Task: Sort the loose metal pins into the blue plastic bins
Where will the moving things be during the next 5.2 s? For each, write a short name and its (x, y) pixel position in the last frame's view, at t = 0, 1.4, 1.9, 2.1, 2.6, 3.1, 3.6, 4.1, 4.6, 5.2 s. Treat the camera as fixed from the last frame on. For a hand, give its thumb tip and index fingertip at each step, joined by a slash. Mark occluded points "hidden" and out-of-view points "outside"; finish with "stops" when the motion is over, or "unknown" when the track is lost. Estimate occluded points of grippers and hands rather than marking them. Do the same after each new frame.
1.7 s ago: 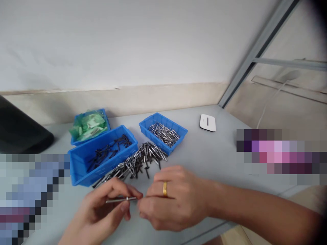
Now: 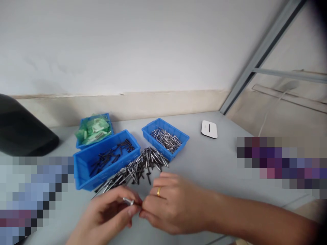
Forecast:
left hand: (135, 204)/(137, 206) (138, 219)/(151, 222) (140, 225)/(148, 230) (140, 225)/(149, 228) (135, 211)/(140, 210) unknown
right hand: (141, 217)/(155, 211) (170, 142)/(166, 144) (167, 142)/(164, 147) (168, 133)/(167, 139) (137, 148)/(137, 148) (148, 190)/(145, 189) (145, 216)/(150, 212) (145, 196)/(150, 194) (144, 198)/(148, 195) (145, 202)/(137, 195)

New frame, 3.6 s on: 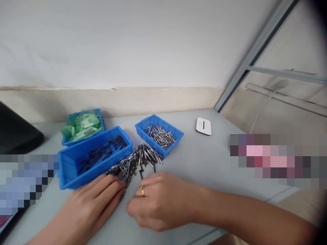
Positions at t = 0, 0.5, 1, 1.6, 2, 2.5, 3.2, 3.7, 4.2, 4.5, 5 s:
black metal pin: hidden (129, 195) (128, 192) (126, 200) (127, 203) (127, 205) (117, 194) (128, 214) (126, 204) (125, 210) (127, 209)
left hand: (121, 196)/(125, 190) (120, 204)/(128, 202) (120, 197)/(126, 197) (127, 201)/(129, 206) (128, 201)/(129, 209) (128, 205)/(127, 211) (122, 196)/(122, 202) (126, 215)/(128, 224) (124, 208)/(126, 211) (122, 211)/(126, 212) (123, 216)/(129, 220)
right hand: (135, 215)/(141, 211) (136, 194)/(142, 193) (135, 197)/(140, 194) (135, 201)/(128, 194) (139, 208)/(134, 204) (135, 210)/(139, 207) (137, 204)/(125, 196) (135, 217)/(136, 210) (133, 208)/(140, 202) (132, 213)/(140, 207) (135, 221)/(125, 213)

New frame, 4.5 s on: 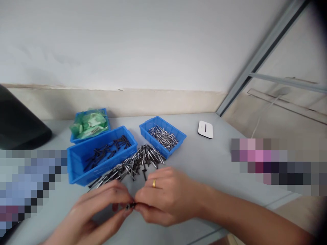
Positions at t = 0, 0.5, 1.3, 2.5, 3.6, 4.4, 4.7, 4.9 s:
black metal pin: (145, 175) (145, 175) (145, 175) (145, 175) (145, 175) (139, 179) (135, 192) (136, 191)
left hand: (127, 207)/(132, 208) (128, 211)/(134, 216) (134, 203)/(133, 211) (131, 208)/(132, 216) (102, 181)/(113, 168) (128, 199)/(136, 185) (129, 202)/(135, 194) (126, 200)/(134, 195)
right hand: (138, 208)/(144, 204) (140, 217)/(131, 209) (137, 212)/(147, 207) (145, 197)/(142, 199) (149, 179)/(151, 176) (144, 181)/(146, 180) (140, 192)/(143, 188) (141, 191)/(144, 188)

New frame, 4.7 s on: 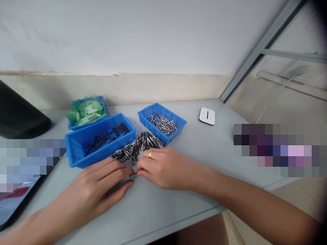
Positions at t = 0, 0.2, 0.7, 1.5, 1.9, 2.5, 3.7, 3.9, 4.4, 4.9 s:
black metal pin: (133, 174) (134, 173) (132, 182) (133, 180) (131, 181) (128, 182) (130, 175) (131, 174) (130, 179) (128, 183)
left hand: (128, 183)/(134, 176) (125, 181)/(133, 177) (126, 185)/(132, 188) (127, 179)/(131, 184) (133, 180)/(136, 187) (126, 181)/(128, 191) (126, 177)/(130, 179) (126, 178)/(129, 181) (123, 194)/(128, 197) (126, 183)/(126, 189)
right hand: (139, 174)/(143, 171) (139, 173)/(143, 171) (134, 186)/(143, 182) (134, 183)/(141, 178) (133, 186)/(143, 182) (138, 182)/(136, 180) (135, 177)/(138, 174) (135, 180)/(137, 174) (141, 189)/(135, 190) (140, 184)/(140, 185)

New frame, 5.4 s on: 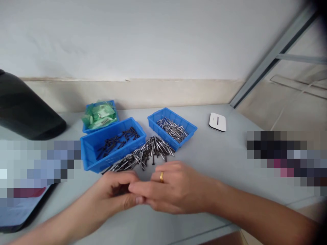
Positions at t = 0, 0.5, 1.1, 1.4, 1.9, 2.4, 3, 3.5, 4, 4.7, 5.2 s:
silver metal pin: hidden hidden hidden hidden hidden hidden hidden hidden (145, 175) (143, 183) (139, 198)
left hand: (146, 195)/(140, 205) (146, 200)/(142, 204) (133, 184)/(141, 183) (131, 179)/(140, 176) (124, 168)/(128, 165) (130, 177)/(135, 168) (135, 176)/(143, 168) (131, 181)/(139, 172) (136, 183)/(143, 178) (134, 186)/(143, 188) unknown
right hand: (148, 198)/(135, 189) (150, 196)/(152, 198) (151, 182)/(152, 178) (153, 179)/(152, 178) (155, 172)/(149, 164) (158, 167)/(156, 165) (157, 170)/(154, 166) (156, 170)/(152, 164) (149, 179)/(152, 175) (149, 181)/(155, 183) (145, 204)/(151, 197)

